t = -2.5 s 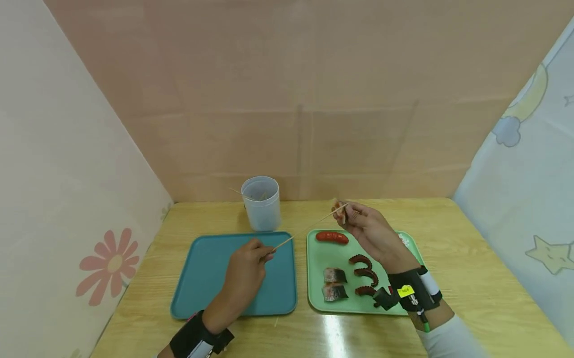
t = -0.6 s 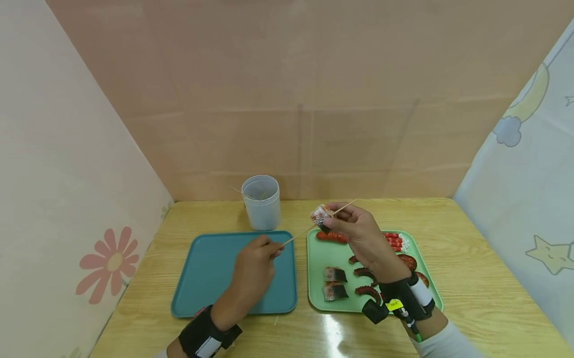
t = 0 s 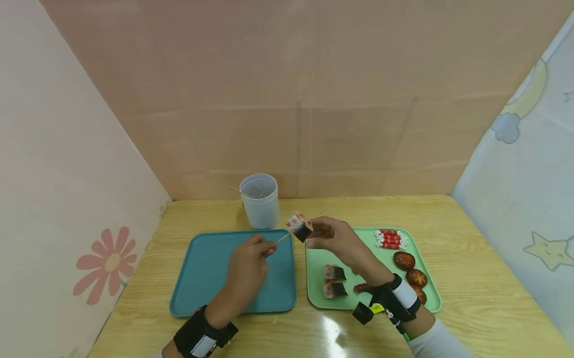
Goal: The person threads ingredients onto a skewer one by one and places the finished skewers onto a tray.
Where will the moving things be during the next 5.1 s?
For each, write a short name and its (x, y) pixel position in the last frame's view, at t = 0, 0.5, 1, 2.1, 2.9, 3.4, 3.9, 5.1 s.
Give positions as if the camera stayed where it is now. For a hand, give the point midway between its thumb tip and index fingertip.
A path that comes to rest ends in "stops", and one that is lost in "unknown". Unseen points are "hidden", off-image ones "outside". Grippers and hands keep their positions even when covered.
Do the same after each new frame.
wooden skewer: (294, 230) (283, 224) (283, 225) (293, 235) (299, 236) (295, 236) (280, 228) (293, 238)
pink and black fish piece: (300, 228) (283, 224) (283, 224) (290, 236) (300, 235) (298, 234) (282, 227) (293, 238)
pink and black fish piece: (334, 272) (332, 272) (331, 273) (344, 208) (322, 220) (312, 223) (295, 215) (308, 229)
pink and black fish piece: (335, 289) (335, 289) (335, 289) (335, 289) (335, 289) (335, 289) (330, 291) (347, 212)
left hand: (273, 250) (262, 250) (261, 249) (264, 255) (275, 256) (269, 253) (259, 249) (267, 256)
right hand: (311, 239) (334, 271) (334, 269) (352, 200) (330, 217) (319, 228) (331, 295) (355, 206)

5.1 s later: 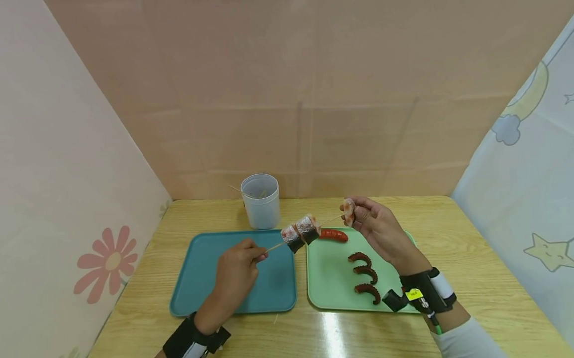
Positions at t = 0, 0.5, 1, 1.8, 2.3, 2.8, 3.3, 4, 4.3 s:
wooden skewer: (294, 238) (295, 240) (297, 242) (219, 259) (190, 269) (192, 271) (192, 271) (191, 271) hidden
pink and black fish piece: (293, 238) (295, 239) (298, 241) (223, 254) (195, 258) (196, 260) (197, 260) (197, 259) hidden
pink and black fish piece: (309, 229) (310, 231) (311, 231) (231, 241) (198, 246) (200, 248) (201, 248) (201, 248) hidden
pink and black fish piece: (348, 212) (344, 213) (326, 222) (240, 228) (203, 234) (204, 237) (205, 236) (205, 237) hidden
left hand: (268, 256) (269, 259) (275, 261) (211, 287) (186, 295) (185, 297) (185, 298) (190, 256) (234, 218)
right hand: (356, 206) (351, 212) (334, 219) (308, 246) (302, 260) (302, 260) (301, 260) (296, 242) (275, 197)

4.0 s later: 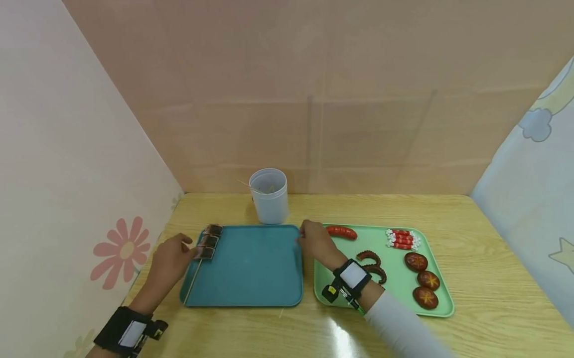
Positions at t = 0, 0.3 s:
left hand: (199, 249) (242, 214)
right hand: (303, 239) (282, 193)

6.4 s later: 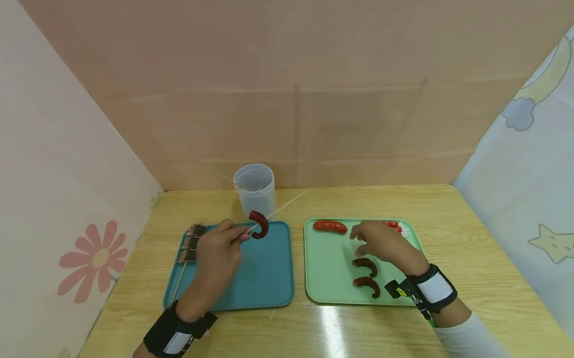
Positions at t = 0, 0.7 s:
curved dark red octopus tentacle: (366, 264) (359, 242)

